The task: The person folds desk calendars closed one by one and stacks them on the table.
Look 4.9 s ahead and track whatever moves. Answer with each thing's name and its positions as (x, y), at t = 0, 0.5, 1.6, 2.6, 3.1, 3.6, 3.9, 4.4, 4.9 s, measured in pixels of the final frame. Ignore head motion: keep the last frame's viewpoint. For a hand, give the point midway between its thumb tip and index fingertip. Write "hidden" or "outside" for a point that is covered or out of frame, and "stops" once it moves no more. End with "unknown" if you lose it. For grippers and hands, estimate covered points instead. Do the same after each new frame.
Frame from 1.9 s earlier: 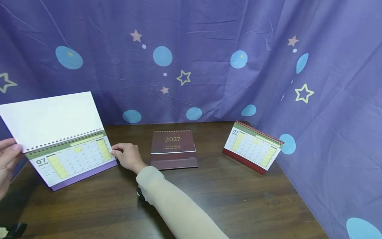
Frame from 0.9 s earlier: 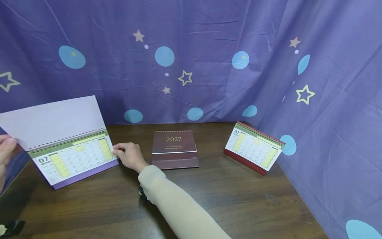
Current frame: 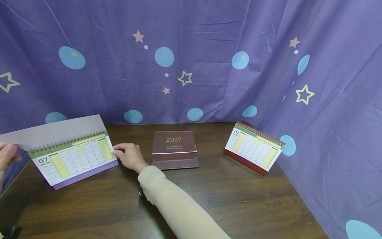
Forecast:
left hand: (15, 146) (14, 148) (12, 160) (20, 161) (21, 158) (23, 160) (25, 158) (29, 159) (29, 160)

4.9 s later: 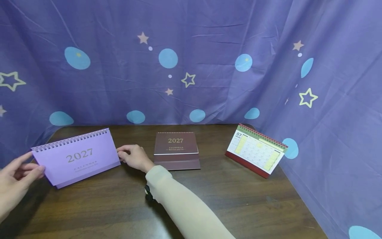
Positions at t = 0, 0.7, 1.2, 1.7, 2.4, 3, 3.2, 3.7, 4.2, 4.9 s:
purple desk calendar: (79, 158) (79, 158) (82, 155) (91, 148) (127, 137) (156, 136) (160, 136) (168, 140) stops
left hand: (33, 159) (37, 158) (40, 154) (48, 144) (90, 129) (121, 123) (126, 123) (134, 127) stops
right hand: (112, 152) (110, 144) (113, 141) (122, 134) (156, 129) (182, 132) (186, 132) (192, 136) stops

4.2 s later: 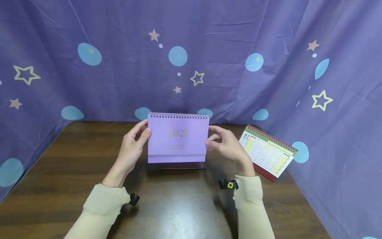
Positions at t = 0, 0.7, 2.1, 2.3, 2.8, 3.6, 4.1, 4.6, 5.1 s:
purple desk calendar: (178, 138) (177, 139) (175, 141) (176, 141) (175, 143) (182, 137) (186, 133) stops
left hand: (146, 124) (144, 125) (144, 126) (144, 126) (143, 127) (152, 130) (160, 137) stops
right hand: (203, 135) (200, 134) (198, 134) (198, 134) (196, 133) (203, 126) (207, 124) stops

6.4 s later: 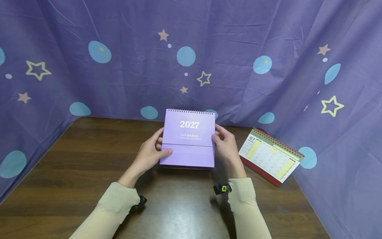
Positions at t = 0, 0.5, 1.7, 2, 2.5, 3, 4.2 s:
purple desk calendar: (189, 137) (188, 139) (186, 142) (186, 143) (186, 145) stops
left hand: (164, 139) (163, 140) (162, 145) (161, 145) (161, 148) (161, 147) (162, 151)
right hand: (209, 129) (207, 131) (204, 137) (203, 140) (203, 142) (203, 144) (202, 146)

